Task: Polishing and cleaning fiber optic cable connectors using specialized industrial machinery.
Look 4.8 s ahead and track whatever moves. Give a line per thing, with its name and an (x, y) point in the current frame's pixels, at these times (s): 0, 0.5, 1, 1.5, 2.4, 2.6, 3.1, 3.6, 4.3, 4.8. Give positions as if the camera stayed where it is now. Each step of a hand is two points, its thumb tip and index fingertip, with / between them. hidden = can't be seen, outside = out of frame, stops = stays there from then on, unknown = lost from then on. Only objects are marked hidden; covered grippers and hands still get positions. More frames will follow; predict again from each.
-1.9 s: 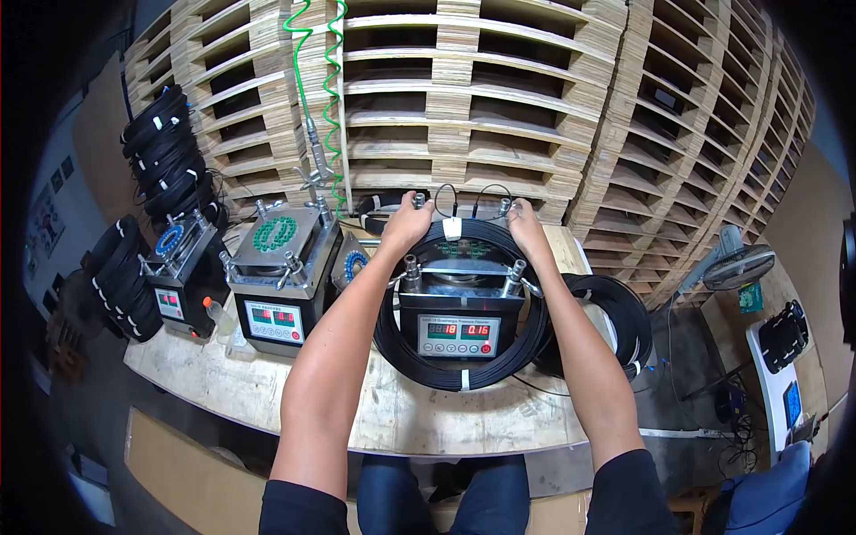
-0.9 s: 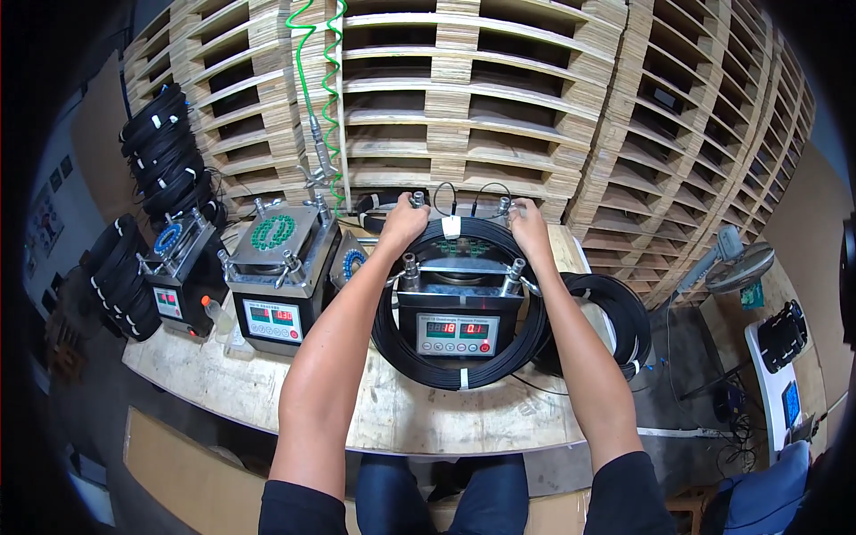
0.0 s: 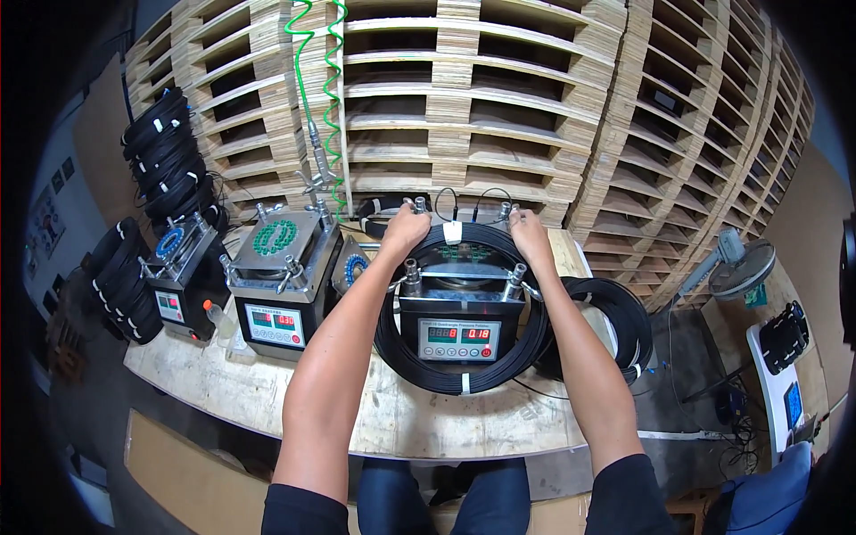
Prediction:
left hand: (425, 216)/(408, 205) (427, 214)/(407, 200) (428, 214)/(407, 205) (429, 212)/(409, 205) (435, 209)/(408, 202) (436, 210)/(403, 200) (434, 208)/(406, 205) (434, 209)/(408, 205) (433, 207)/(404, 201) (435, 201)/(404, 201)

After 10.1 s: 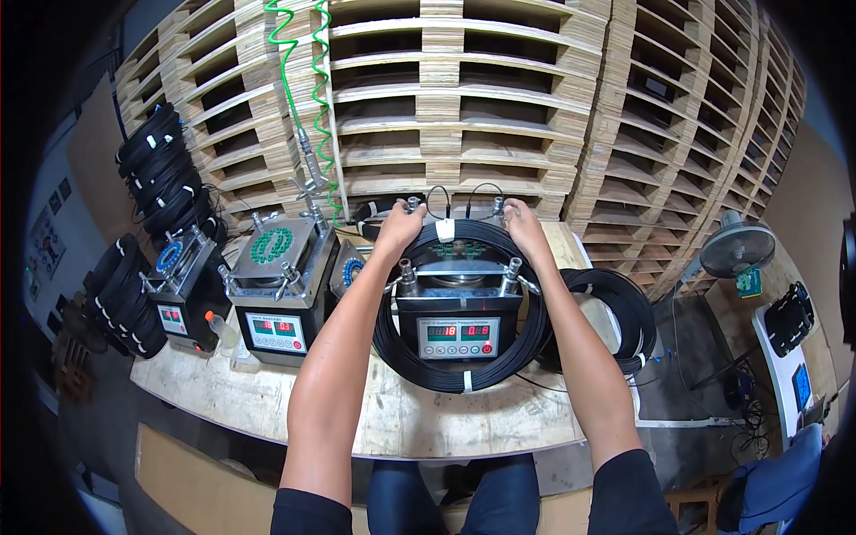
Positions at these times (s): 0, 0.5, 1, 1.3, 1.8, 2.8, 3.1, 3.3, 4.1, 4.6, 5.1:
right hand: (506, 206)/(506, 201) (508, 204)/(511, 198) (507, 206)/(504, 204) (509, 203)/(512, 197) (504, 207)/(503, 205) (508, 205)/(509, 199) (506, 207)/(507, 203) (507, 207)/(507, 203) (511, 197)/(507, 196) (494, 196)/(497, 193) (489, 203)/(487, 179)

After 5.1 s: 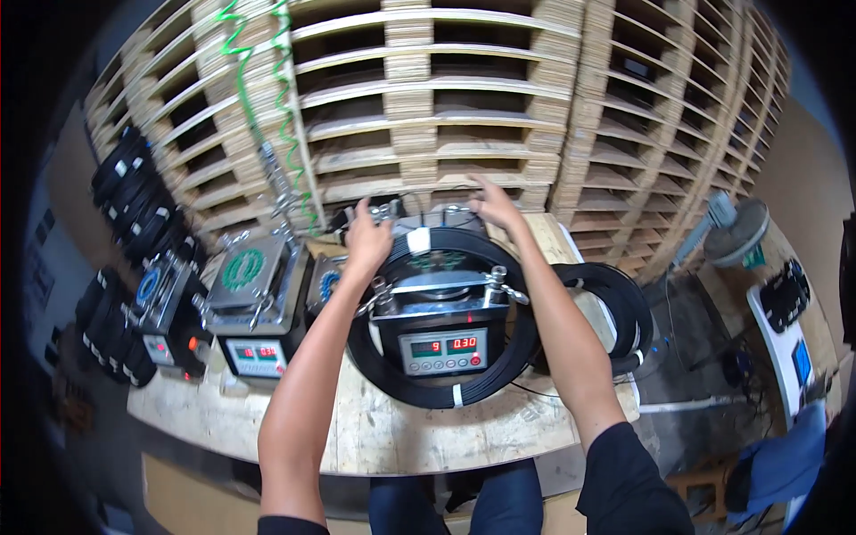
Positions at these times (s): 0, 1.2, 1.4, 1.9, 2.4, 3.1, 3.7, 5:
metal clamp post with lever: (380, 214) (401, 212) stops
left hand: (398, 217)/(376, 196) (391, 187)/(419, 206) (375, 192)/(382, 197) (381, 307)/(374, 275) (433, 302)/(426, 283) (416, 294)/(380, 250) (416, 295)/(378, 251) (395, 283)/(380, 256)
right hand: (478, 203)/(476, 177) (501, 212)/(498, 207) (500, 211)/(494, 207) (509, 204)/(500, 203) (507, 206)/(498, 205) (526, 282)/(535, 271) (497, 306)/(506, 304) (462, 225)/(457, 220)

